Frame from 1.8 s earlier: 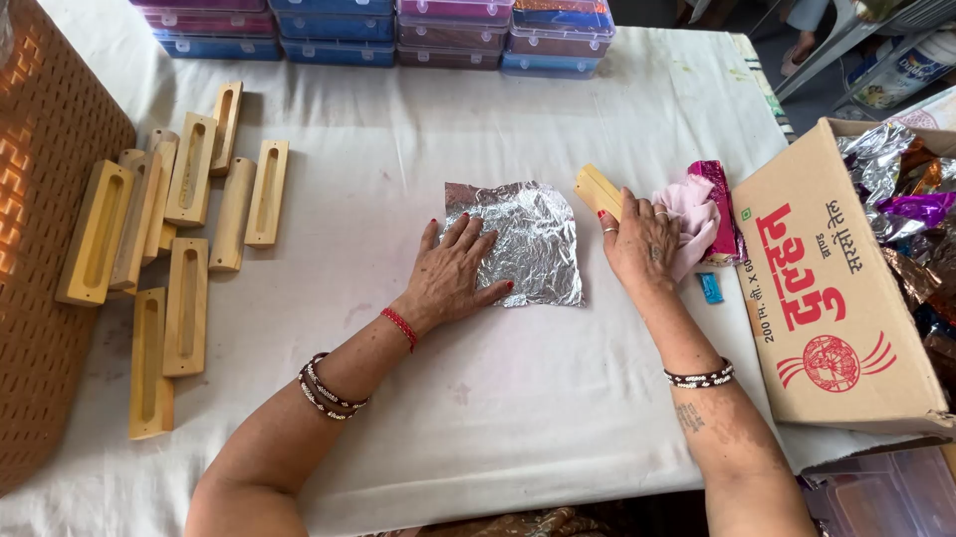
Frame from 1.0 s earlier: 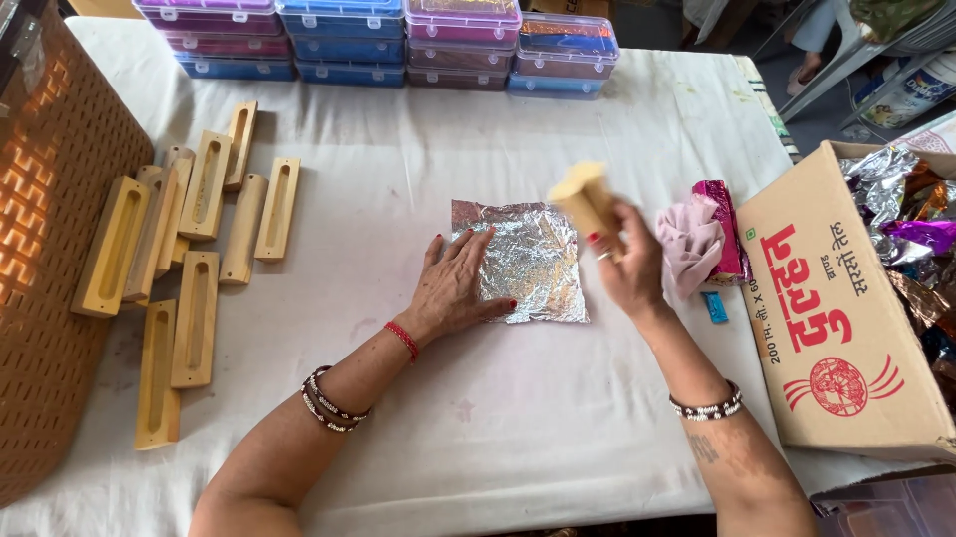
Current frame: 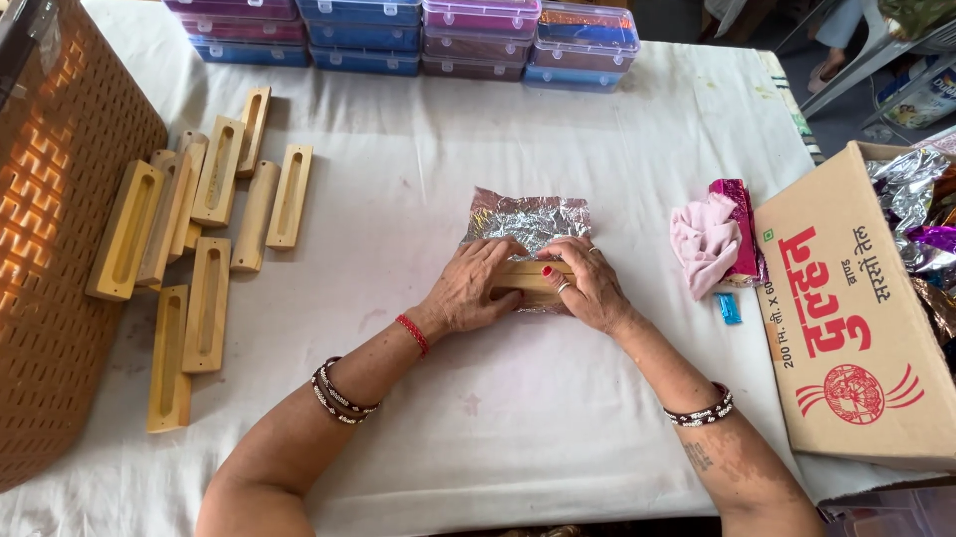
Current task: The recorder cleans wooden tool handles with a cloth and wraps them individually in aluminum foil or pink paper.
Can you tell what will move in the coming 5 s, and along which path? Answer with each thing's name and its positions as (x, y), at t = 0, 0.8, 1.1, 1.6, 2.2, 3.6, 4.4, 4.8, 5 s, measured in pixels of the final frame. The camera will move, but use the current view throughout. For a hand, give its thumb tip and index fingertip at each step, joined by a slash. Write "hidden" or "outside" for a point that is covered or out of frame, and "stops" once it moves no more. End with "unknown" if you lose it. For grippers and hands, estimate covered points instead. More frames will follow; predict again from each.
pair of wooden handles: (530, 280) (531, 258) hidden hidden hidden hidden hidden hidden hidden
pink and silver foil wrapper: (529, 239) (525, 237) (521, 238) (528, 240) (533, 239) (529, 242) (528, 260) stops
left hand: (519, 298)/(523, 249) (503, 273)/(510, 259) (498, 250)/(499, 249) (508, 260)/(512, 244) (505, 266)/(510, 246) (501, 261)/(499, 235) (503, 262)/(504, 253) (501, 266)/(508, 248) (502, 254)/(506, 244)
right hand: (544, 270)/(543, 251) (545, 265)/(542, 254) (543, 272)/(546, 249) (557, 246)/(552, 242) (577, 236)/(580, 221) (550, 260)/(545, 232) (549, 254)/(552, 246) stops

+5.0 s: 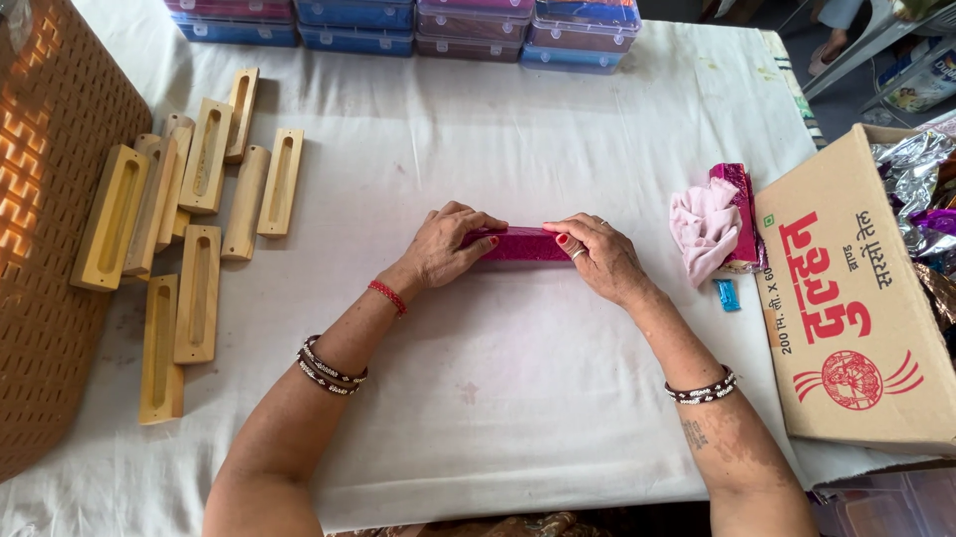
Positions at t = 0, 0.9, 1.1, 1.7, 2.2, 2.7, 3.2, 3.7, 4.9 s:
pink and silver foil wrapper: (526, 245) (526, 253) (525, 252) (520, 249) (525, 238) (525, 238) (521, 234) (519, 229) (754, 194)
left hand: (500, 242)/(504, 231) (497, 273)/(498, 244) (491, 265)/(500, 240) (493, 246)/(498, 226) (487, 265)/(491, 232) (487, 244)/(494, 228) (491, 253)/(487, 224) (478, 242)/(485, 221) (479, 244)/(484, 226)
right hand: (555, 241)/(545, 229) (551, 268)/(554, 242) (555, 257)/(553, 240) (558, 245)/(555, 233) (563, 256)/(555, 230) (556, 248)/(556, 225) (560, 242)/(560, 229) (559, 250)/(556, 225) (739, 238)/(762, 237)

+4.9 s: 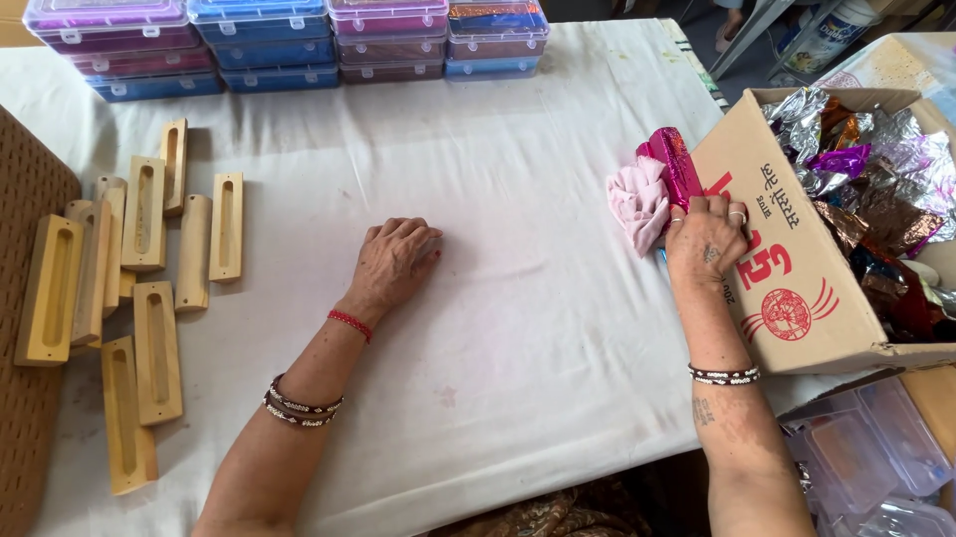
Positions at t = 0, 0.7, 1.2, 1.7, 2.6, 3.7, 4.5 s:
pink and silver foil wrapper: (680, 172) (685, 190) stops
pale pink cloth: (638, 201) (635, 191) (525, 257) (529, 263) (528, 260) (531, 256) (538, 253)
darker grooved wooden handle: (175, 166) (175, 166) (175, 166) (175, 166) (176, 172) (392, 206) (405, 214)
pale grooved wooden handle: (145, 212) (145, 212) (145, 212) (145, 212) (135, 196) (354, 204) (383, 204)
left hand: (435, 256)/(437, 237) (434, 253)/(434, 237) (431, 255)/(414, 224) (271, 207)/(221, 179) (182, 217)/(172, 216) (358, 213)/(344, 213) (261, 182)/(226, 166)
right hand: (674, 213)/(693, 210) (623, 229)/(631, 191) (546, 280)/(540, 252) (548, 276)/(537, 245) (550, 277)/(538, 246) (553, 278)/(540, 243) (553, 277)/(544, 241)

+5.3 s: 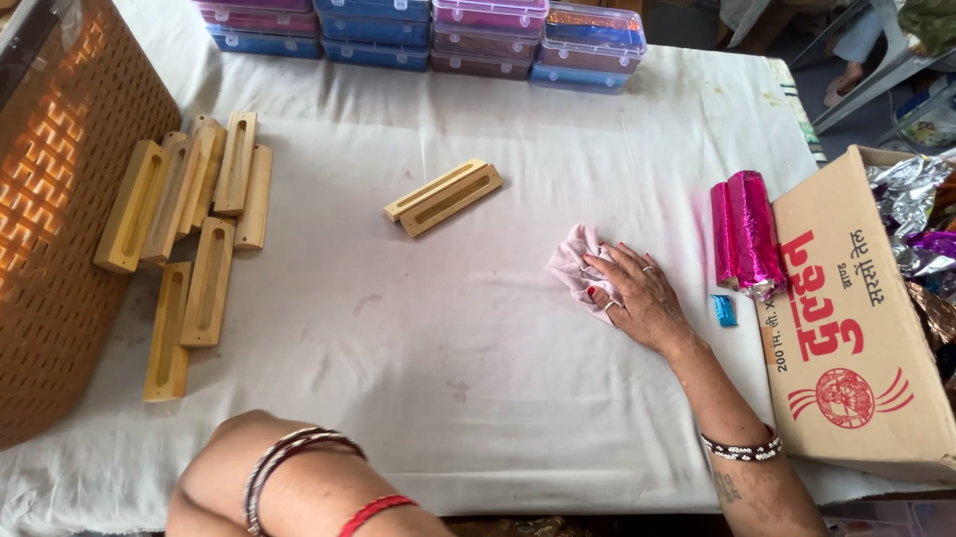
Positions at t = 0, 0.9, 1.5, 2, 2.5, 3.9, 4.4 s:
pale pink cloth: (580, 265) (575, 262) (582, 271) (573, 227) (556, 222) (574, 215) (559, 228)
darker grooved wooden handle: (451, 201) (433, 186) (557, 243) (525, 233) (524, 230) (525, 232) (520, 237)
pale grooved wooden handle: (433, 188) (394, 156) (383, 163) stops
left hand: (530, 443)/(579, 373) (386, 201)/(374, 189) (516, 266)/(511, 248) (499, 237)/(497, 212) (504, 244)/(508, 223) (490, 258)/(491, 238) (492, 246)/(486, 242)
right hand: (589, 295)/(589, 256) (586, 291)/(585, 253) (593, 293)/(586, 259) (591, 245)/(576, 217) (562, 230)/(562, 199) (595, 226)/(590, 198) (574, 236)/(566, 198)

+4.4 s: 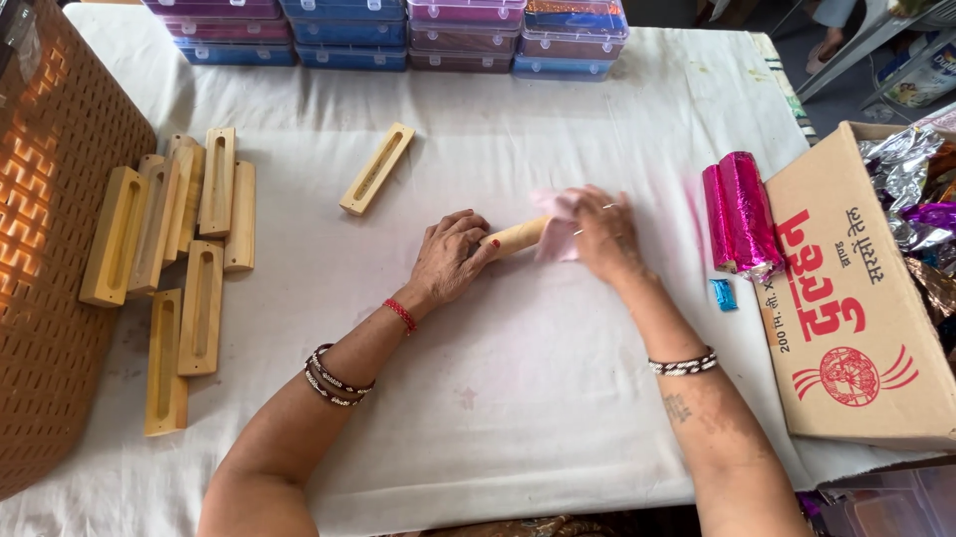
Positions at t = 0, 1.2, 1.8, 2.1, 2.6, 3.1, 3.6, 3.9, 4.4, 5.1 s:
pale pink cloth: (560, 222) (573, 214) (561, 224) (493, 253) (564, 218) (506, 246) (513, 233) (542, 221) (508, 239) (531, 228)
darker grooved wooden handle: (523, 236) (531, 239) (521, 237) (541, 230) (525, 250) (539, 237) (538, 213) (515, 232) (534, 222) (510, 234)
left hand: (495, 246)/(488, 242) (498, 261)/(478, 249) (500, 254)/(487, 249) (494, 251)/(489, 245) (511, 275)/(493, 249) (494, 268)/(488, 236) (487, 253)/(488, 238) (491, 241)/(480, 241) (490, 260)/(489, 229) (489, 244)/(484, 234)
right hand: (576, 230)/(565, 193) (574, 221)/(571, 203) (566, 228)/(561, 206) (516, 254)/(503, 223) (590, 223)/(585, 200) (505, 269)/(499, 217) (542, 237)/(531, 200) (566, 230)/(545, 191) (540, 240)/(504, 215) (529, 252)/(530, 206)

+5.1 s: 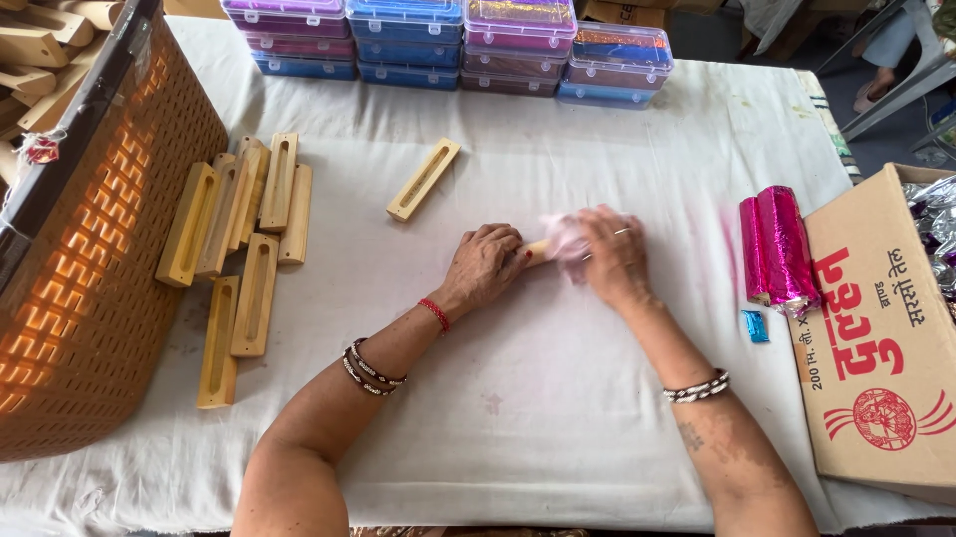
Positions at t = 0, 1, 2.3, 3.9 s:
pale pink cloth: (568, 245) (590, 236) (563, 249) (607, 227)
darker grooved wooden handle: (547, 249) (552, 233) (544, 253) (539, 221)
pale grooved wooden handle: (423, 179) (423, 179) (423, 179) (469, 179)
left hand: (525, 257)/(520, 247) (532, 262)/(532, 228) (530, 273)/(526, 256) (528, 257)/(530, 221)
right hand: (564, 268)/(569, 223) (605, 240)/(603, 215) (580, 252)/(569, 229) (618, 230)/(626, 221)

